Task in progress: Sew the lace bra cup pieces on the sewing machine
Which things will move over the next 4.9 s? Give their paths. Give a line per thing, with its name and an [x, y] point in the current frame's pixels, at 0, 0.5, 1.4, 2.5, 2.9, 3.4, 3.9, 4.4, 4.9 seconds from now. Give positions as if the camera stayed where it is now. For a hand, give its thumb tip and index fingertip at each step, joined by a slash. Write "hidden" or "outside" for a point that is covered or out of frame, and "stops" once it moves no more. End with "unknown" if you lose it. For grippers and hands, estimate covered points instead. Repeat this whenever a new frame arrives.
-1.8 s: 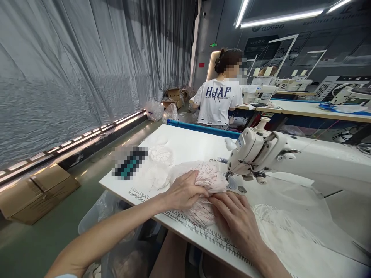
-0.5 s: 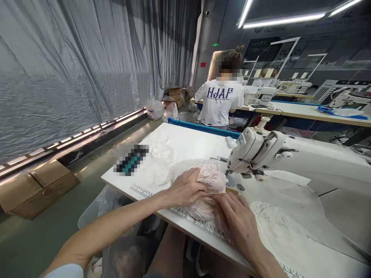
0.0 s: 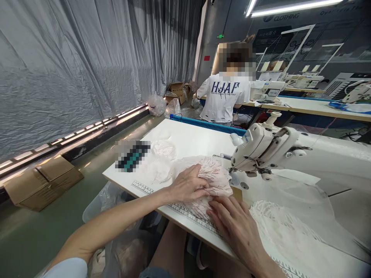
right hand: [213, 208]/[210, 207] [219, 201]/[216, 204] [210, 210]/[205, 208] [204, 209]/[201, 207] [212, 206]/[209, 207] [198, 211]/[197, 211] [205, 210]/[201, 209] [209, 200]/[208, 198] [201, 206]/[199, 209]

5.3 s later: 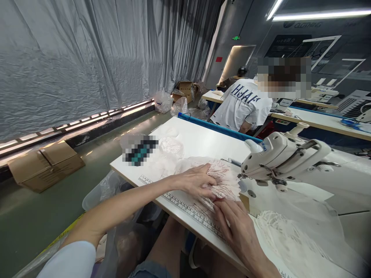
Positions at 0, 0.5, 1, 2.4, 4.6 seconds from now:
left hand: [214, 196]/[210, 193] [214, 197]/[217, 189] [215, 199]/[218, 188] [213, 194]/[213, 188] unknown
right hand: [218, 207]/[213, 210] [215, 213]/[209, 207] [210, 209]/[206, 211] [223, 208]/[219, 211] unknown

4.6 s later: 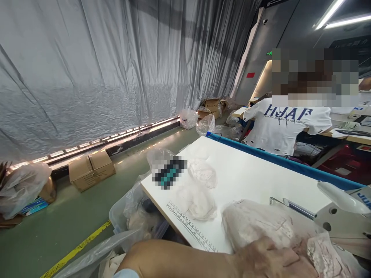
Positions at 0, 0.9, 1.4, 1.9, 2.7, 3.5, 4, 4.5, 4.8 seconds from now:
stack of pale pink lace cup pieces: hidden [277, 251] hidden hidden [300, 277] outside outside outside outside

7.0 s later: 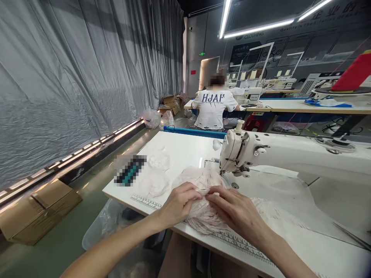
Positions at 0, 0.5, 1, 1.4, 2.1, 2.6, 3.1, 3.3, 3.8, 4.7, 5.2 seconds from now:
stack of pale pink lace cup pieces: [204, 201] [205, 201] [204, 200] [205, 201] [203, 202] [205, 201] [205, 204] [207, 202] [209, 204] [210, 203] [210, 206]
left hand: [193, 195]/[204, 201] [203, 205]/[207, 199] [206, 208]/[206, 200] [204, 204]/[206, 200] [189, 193]/[203, 196] [201, 203]/[203, 198] [207, 181]/[210, 184] [210, 196]/[213, 201] [203, 190]/[213, 190] [206, 190]/[208, 191] [208, 191]/[214, 189]
right hand: [216, 200]/[208, 201] [216, 197]/[208, 198] [215, 197]/[207, 198] [214, 196]/[208, 198] [214, 200]/[207, 200] [211, 193]/[204, 193] [220, 207]/[214, 203] [223, 205]/[216, 201] [224, 196]/[216, 198] [223, 199]/[217, 201] [222, 188]/[214, 192]

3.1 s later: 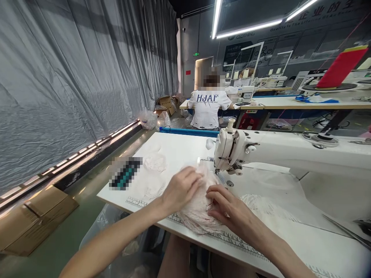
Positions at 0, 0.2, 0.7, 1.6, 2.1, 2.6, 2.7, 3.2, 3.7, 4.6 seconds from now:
stack of pale pink lace cup pieces: [199, 204] [201, 201] [203, 203] [203, 202] [203, 206] [201, 200] [203, 202] [206, 201] stops
left hand: [200, 181]/[203, 183] [203, 196]/[206, 200] [196, 190]/[206, 190] [199, 189]/[201, 190] [201, 190]/[207, 188] [191, 166]/[194, 162] [197, 177]/[205, 180] [207, 203]/[212, 203] [207, 196]/[207, 199] [211, 204]/[209, 202]
right hand: [214, 206]/[207, 202] [216, 203]/[210, 200] [217, 195]/[209, 197] [216, 197]/[211, 200] [214, 187]/[207, 191] [219, 212]/[217, 207] [220, 210]/[217, 209] [220, 198]/[218, 205] [226, 203]/[220, 205] [225, 195]/[220, 199]

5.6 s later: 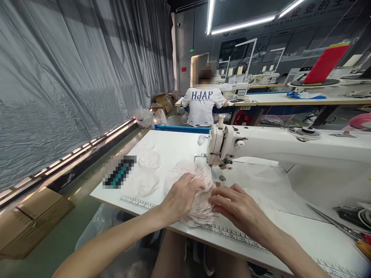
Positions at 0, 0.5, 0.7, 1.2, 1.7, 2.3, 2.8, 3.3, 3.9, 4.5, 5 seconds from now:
stack of pale pink lace cup pieces: [196, 198] [198, 198] [198, 198] [199, 197] [198, 197] [198, 196] [200, 196] [203, 196] [208, 195] [208, 195] [195, 195]
left hand: [194, 189]/[205, 189] [195, 197]/[206, 201] [195, 196]/[207, 200] [195, 200]/[206, 199] [200, 195]/[201, 199] [203, 197]/[202, 203] [198, 194]/[198, 196] [267, 208]/[308, 192] unknown
right hand: [215, 201]/[212, 204] [216, 205]/[212, 206] [219, 201]/[208, 203] [214, 198]/[209, 201] [218, 203]/[213, 204] [216, 198]/[213, 204] [218, 189]/[215, 196] unknown

